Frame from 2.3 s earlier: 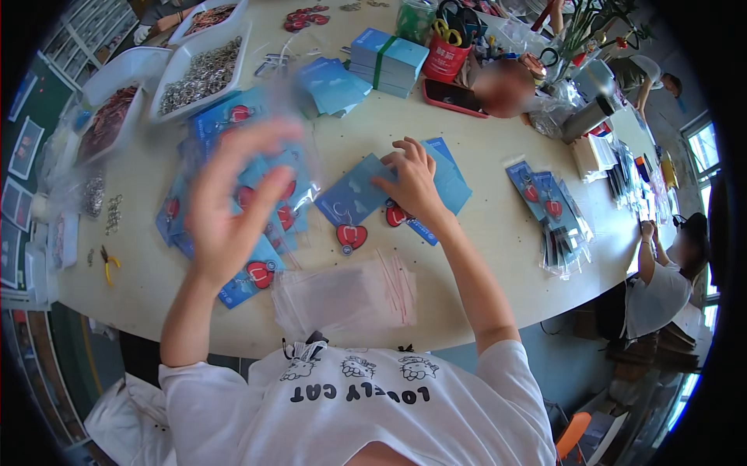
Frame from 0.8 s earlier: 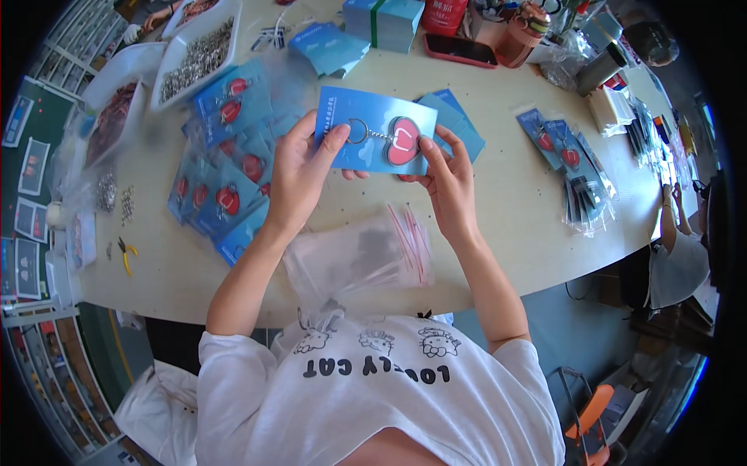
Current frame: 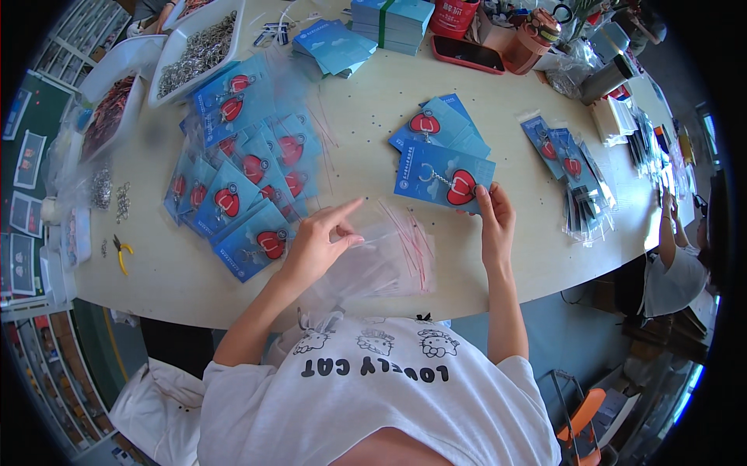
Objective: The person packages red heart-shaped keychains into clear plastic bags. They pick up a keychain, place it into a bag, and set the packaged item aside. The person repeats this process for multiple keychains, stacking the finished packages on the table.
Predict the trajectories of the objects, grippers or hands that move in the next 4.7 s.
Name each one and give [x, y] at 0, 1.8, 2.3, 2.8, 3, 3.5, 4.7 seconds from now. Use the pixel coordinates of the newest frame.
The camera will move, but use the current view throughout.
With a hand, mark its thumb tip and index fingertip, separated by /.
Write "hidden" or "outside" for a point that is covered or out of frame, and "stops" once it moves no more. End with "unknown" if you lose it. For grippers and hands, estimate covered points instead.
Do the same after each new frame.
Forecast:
blue card with red heart keychain: [444, 178] [381, 238] [381, 251] [595, 150] [571, 130] stops
blue card with red heart keychain: [424, 127] [424, 127] [424, 127] [422, 130] [423, 134] [424, 117] [397, 162]
clear plastic zip bag: [368, 250] [351, 260] [384, 251] [596, 154] [572, 134] stops
left hand: [362, 238]/[355, 230] [388, 232]/[384, 217] [408, 233]/[404, 215] [418, 145]/[395, 118] [416, 150]/[400, 123] [413, 104]/[415, 110] [375, 134]/[373, 135]
right hand: [480, 187]/[470, 190] [419, 223]/[426, 218] [435, 238]/[433, 230] [593, 176]/[598, 175] [591, 166]/[612, 168] [432, 163]/[443, 115] [440, 158]/[430, 160]

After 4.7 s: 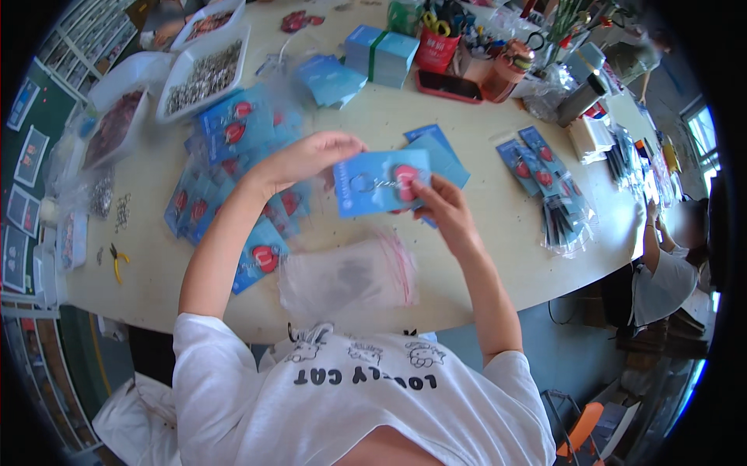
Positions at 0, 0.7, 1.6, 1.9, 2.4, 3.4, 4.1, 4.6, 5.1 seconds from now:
blue card with red heart keychain: [382, 182] [427, 193] [377, 238] [365, 250] [438, 199] [533, 155] stops
blue card with red heart keychain: hidden hidden [409, 178] [409, 178] [406, 172] [401, 159] [392, 176] [419, 184] [412, 202]
clear plastic zip bag: hidden [343, 268] [347, 260] [355, 257] [440, 199] [535, 158] stops
clear plastic zip bag: hidden hidden hidden hidden hidden hidden hidden [356, 268] [338, 268]
left hand: [362, 158]/[361, 160] [354, 244]/[350, 243] [376, 236]/[370, 232] [380, 235]/[376, 233] [412, 186]/[402, 167] [398, 134]/[397, 132] [378, 155]/[371, 148] [352, 250]/[339, 237] [357, 241]/[353, 237]
right hand: [421, 180]/[412, 183] [458, 197]/[450, 194] [404, 232]/[405, 221] [404, 237]/[409, 236] [492, 209]/[487, 201] [406, 197]/[412, 160] [427, 177]/[420, 181] [450, 192]/[438, 197] [450, 204]/[439, 211]

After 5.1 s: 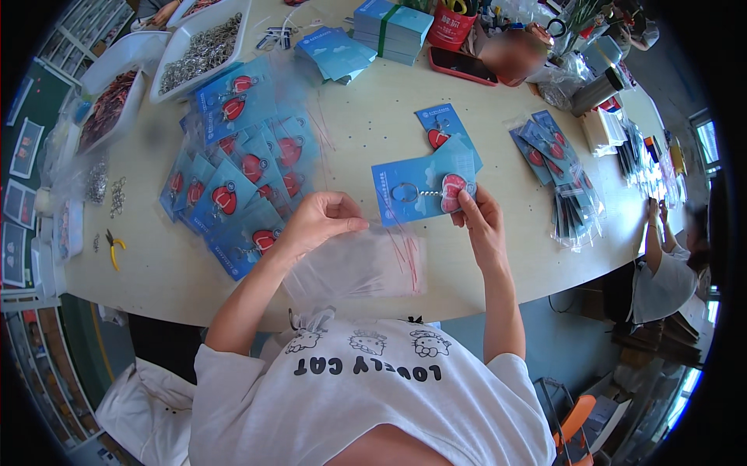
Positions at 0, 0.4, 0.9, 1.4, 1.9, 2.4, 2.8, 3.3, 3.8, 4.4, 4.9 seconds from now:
blue card with red heart keychain: [424, 186] [417, 211] [393, 227] [377, 254] [396, 238] [485, 164] [546, 146] [564, 166] stops
blue card with red heart keychain: hidden [446, 173] [446, 173] [446, 173] [446, 173] [446, 173] [445, 173] [455, 163] [434, 171] [439, 159] [449, 168]
clear plastic zip bag: [344, 256] [345, 259] [362, 250] [372, 256] [395, 239] [487, 166] [548, 148] [566, 168] stops
left hand: [363, 226]/[359, 221] [379, 226]/[375, 219] [388, 224]/[383, 214] [410, 241]/[408, 220] [437, 237]/[434, 215] [477, 144]/[462, 114] [431, 197]/[422, 155] [421, 180]/[413, 157] [422, 141]/[415, 139] [388, 200]/[373, 181] [363, 229]/[354, 213]
right hand: [463, 190]/[451, 196] [450, 209]/[446, 212] [428, 220]/[434, 217] [412, 253]/[412, 242] [443, 250]/[436, 246] [533, 194]/[529, 184] [530, 167]/[552, 149] [484, 162]/[488, 153] [456, 176]/[450, 165] [463, 185]/[458, 177] [471, 190]/[470, 182]

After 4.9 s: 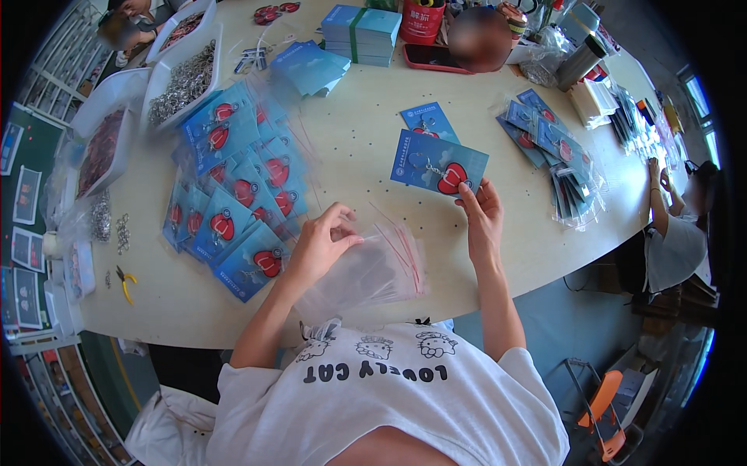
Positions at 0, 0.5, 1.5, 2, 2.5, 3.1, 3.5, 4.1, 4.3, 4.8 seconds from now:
blue card with red heart keychain: [439, 165] [408, 184] [380, 221] [367, 276] [387, 249] [552, 134] stops
blue card with red heart keychain: [428, 125] [428, 125] [428, 125] [428, 125] [428, 125] [428, 125] [431, 140] [419, 135] [400, 117] [427, 133]
clear plastic zip bag: [360, 268] [336, 257] [344, 254] [367, 278] [385, 252] [555, 137] stops
left hand: [360, 237]/[350, 223] [357, 231]/[353, 231] [361, 239]/[357, 234] [379, 255]/[381, 246] [402, 244]/[396, 224] [402, 155]/[395, 120] [420, 183]/[421, 146] [394, 114]/[394, 111] [376, 96]/[382, 95] [368, 244]/[349, 199]
right hand: [463, 184]/[462, 176] [443, 186]/[437, 177] [414, 211]/[413, 195] [404, 258]/[399, 252] [414, 244]/[405, 232] [586, 150]/[605, 144] [429, 159]/[461, 117] [437, 143]/[441, 104] [427, 144]/[430, 116] [458, 155]/[445, 154]

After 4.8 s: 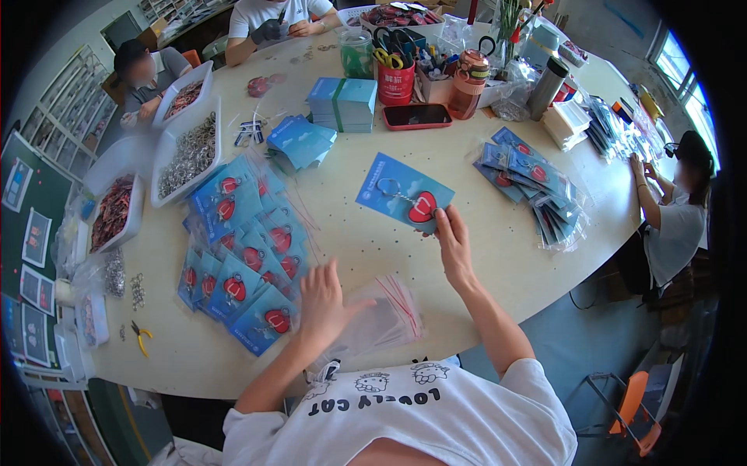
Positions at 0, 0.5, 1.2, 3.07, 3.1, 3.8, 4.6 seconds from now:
blue card with red heart keychain: [405, 193] [407, 200] [400, 208] [360, 307] [358, 307] [353, 285] [531, 167]
clear plastic zip bag: [368, 318] [361, 312] [354, 321] [361, 309] [361, 308] [364, 285] [534, 169]
left hand: [368, 297]/[346, 259] [368, 308]/[355, 290] [342, 314]/[344, 308] [386, 293]/[369, 292] [387, 294]/[370, 293] [381, 274]/[377, 263] [559, 391]/[583, 396]
right hand: [438, 207]/[427, 208] [440, 211]/[429, 211] [432, 217]/[424, 217] [402, 287]/[400, 286] [403, 289]/[401, 287] [408, 280]/[397, 269] [554, 183]/[558, 178]

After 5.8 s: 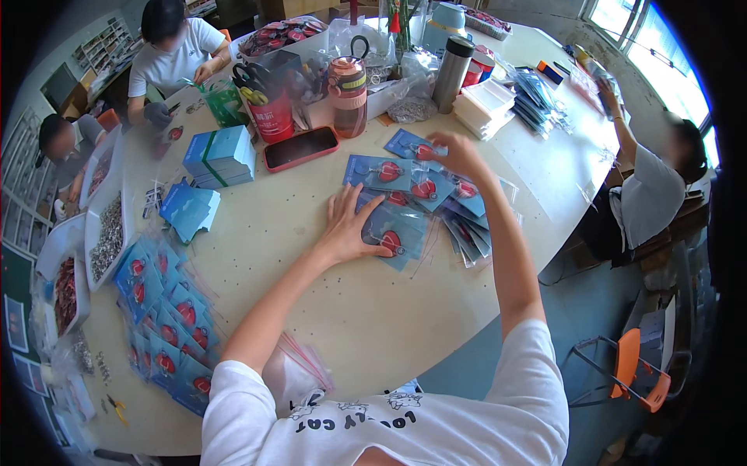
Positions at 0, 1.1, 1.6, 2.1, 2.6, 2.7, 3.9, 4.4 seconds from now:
stack of bagged keychain cards: [397, 200] [358, 233] [345, 257] [390, 260] [382, 236] [386, 229] [437, 238] [560, 132]
left hand: [386, 255]/[380, 195] [371, 268]/[346, 202] [340, 269]/[311, 195] [351, 252]/[361, 239] [363, 232]/[353, 178] [367, 233]/[347, 166] [400, 251]/[402, 196] [454, 243]/[454, 193]
right hand: [422, 161]/[430, 146] [375, 249]/[366, 196] [368, 273]/[358, 218] [417, 293]/[417, 211] [418, 264]/[433, 210] [429, 242]/[431, 210] [462, 267]/[463, 234] [568, 152]/[571, 143]

